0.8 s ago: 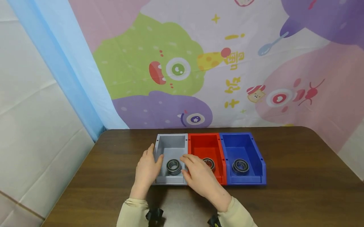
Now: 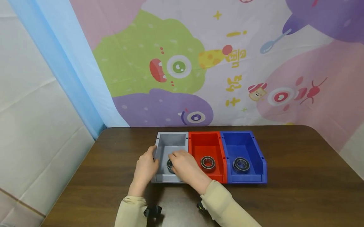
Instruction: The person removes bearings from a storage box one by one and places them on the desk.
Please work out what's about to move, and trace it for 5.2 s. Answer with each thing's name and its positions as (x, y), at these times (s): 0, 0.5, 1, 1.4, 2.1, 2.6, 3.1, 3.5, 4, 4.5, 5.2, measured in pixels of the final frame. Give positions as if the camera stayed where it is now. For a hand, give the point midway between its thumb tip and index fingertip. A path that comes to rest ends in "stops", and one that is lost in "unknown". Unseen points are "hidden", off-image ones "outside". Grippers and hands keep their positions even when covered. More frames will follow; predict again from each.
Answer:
black and silver ball bearing: (172, 165) (171, 164) (171, 165) (172, 165) (171, 163) (170, 162) (169, 163) (168, 166) (167, 172) (168, 178) (167, 187)
right hand: (170, 160) (167, 161) (168, 163) (169, 163) (166, 162) (164, 161) (165, 161) (164, 164) (163, 169) (163, 175) (161, 184)

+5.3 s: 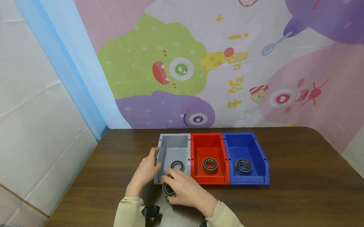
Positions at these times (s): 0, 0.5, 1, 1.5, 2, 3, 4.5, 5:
black and silver ball bearing: (169, 189) (167, 194) (165, 199) (165, 202) stops
right hand: (164, 186) (163, 191) (161, 196) (162, 200) (162, 201) (161, 203) (166, 172) (167, 167)

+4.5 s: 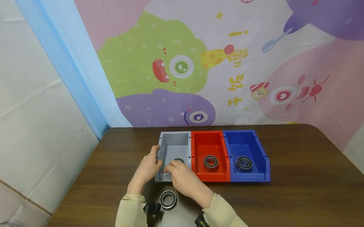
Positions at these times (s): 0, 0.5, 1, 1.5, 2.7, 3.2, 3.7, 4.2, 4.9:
right hand: (167, 170) (168, 165) (165, 163) (165, 162) (166, 164) (166, 164) (166, 163) stops

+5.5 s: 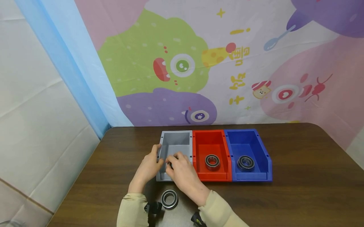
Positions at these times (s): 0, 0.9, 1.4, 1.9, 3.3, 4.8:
black and silver ball bearing: (173, 162) (174, 170) (177, 175) (178, 179) (182, 196) (182, 201)
right hand: (166, 162) (167, 167) (169, 172) (170, 176) (177, 196) (179, 198)

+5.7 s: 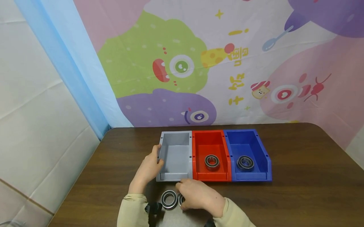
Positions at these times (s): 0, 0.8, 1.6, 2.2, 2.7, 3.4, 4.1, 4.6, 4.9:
left hand: (161, 150) (161, 150) (175, 148) (187, 154) (190, 155) stops
right hand: (179, 197) (191, 165) (200, 155) (202, 156) stops

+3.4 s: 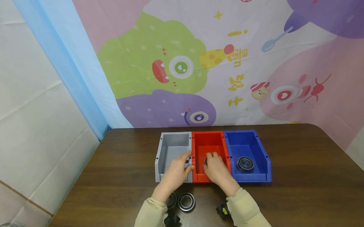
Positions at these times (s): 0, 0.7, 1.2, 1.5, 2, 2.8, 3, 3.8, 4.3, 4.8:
black and silver ball bearing: (208, 161) (208, 162) (208, 162) (208, 162) (208, 162) (207, 164) (207, 164) (207, 166) (207, 170) (206, 175)
right hand: (202, 158) (203, 159) (202, 159) (202, 159) (201, 159) (199, 160) (199, 161) (198, 164) (198, 168) (198, 173)

